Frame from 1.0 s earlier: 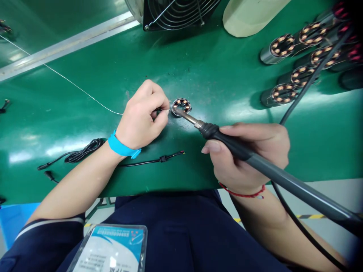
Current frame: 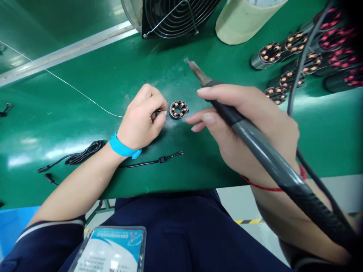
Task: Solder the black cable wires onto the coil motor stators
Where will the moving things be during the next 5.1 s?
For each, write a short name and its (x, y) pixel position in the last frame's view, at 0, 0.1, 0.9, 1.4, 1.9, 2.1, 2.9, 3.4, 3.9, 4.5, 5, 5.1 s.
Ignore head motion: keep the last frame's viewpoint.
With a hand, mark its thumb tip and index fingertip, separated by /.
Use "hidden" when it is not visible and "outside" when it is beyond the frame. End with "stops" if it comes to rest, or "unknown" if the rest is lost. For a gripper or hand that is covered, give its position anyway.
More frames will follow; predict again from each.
soldering iron: (250, 136) (220, 121) (188, 118) (193, 108) (186, 118) (186, 116) (181, 115) (190, 106) (192, 107) (232, 81) outside (329, 88)
thin silver solder wire: (108, 112) (107, 111) (106, 112) (99, 116) (91, 121) (93, 126) (91, 125) (90, 116) (62, 113) (85, 98) (85, 100) (88, 101)
copper coil motor stator: (179, 110) (177, 110) (175, 110) (179, 109) (176, 114) (174, 114) (172, 114) (168, 110) (135, 84) stops
bundled black power cable: (85, 153) (84, 154) (85, 154) (82, 155) (80, 156) (82, 155) (80, 156) (80, 155) (74, 157) stops
left hand: (158, 112)/(164, 116) (158, 112)/(164, 116) (157, 112)/(163, 115) (156, 115)/(161, 108) (160, 112)/(157, 116) (162, 111)/(159, 117) (165, 113)/(160, 120) (152, 101)/(157, 107) (136, 88)/(136, 90) (158, 115)/(156, 122) (164, 121)/(160, 127) (165, 123)/(161, 128)
right hand: (201, 118)/(191, 95) (186, 117)/(177, 93) (175, 114)/(163, 100) (178, 114)/(170, 91) (174, 121)/(164, 96) (171, 120)/(163, 96) (170, 115)/(161, 96) (174, 108)/(170, 85) (174, 111)/(170, 90) (211, 78)/(213, 49) (311, 71)/(320, 39) (301, 89)/(299, 62)

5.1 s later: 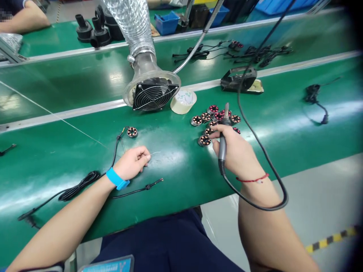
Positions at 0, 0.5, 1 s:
soldering iron: (223, 141) (162, 158) (161, 153)
copper coil motor stator: (204, 141) (153, 153) (152, 153)
left hand: (150, 157)/(148, 161) (143, 148)/(140, 153) (144, 152)/(144, 156)
right hand: (214, 140)/(209, 129) (163, 157)/(149, 149) (154, 160)/(148, 147)

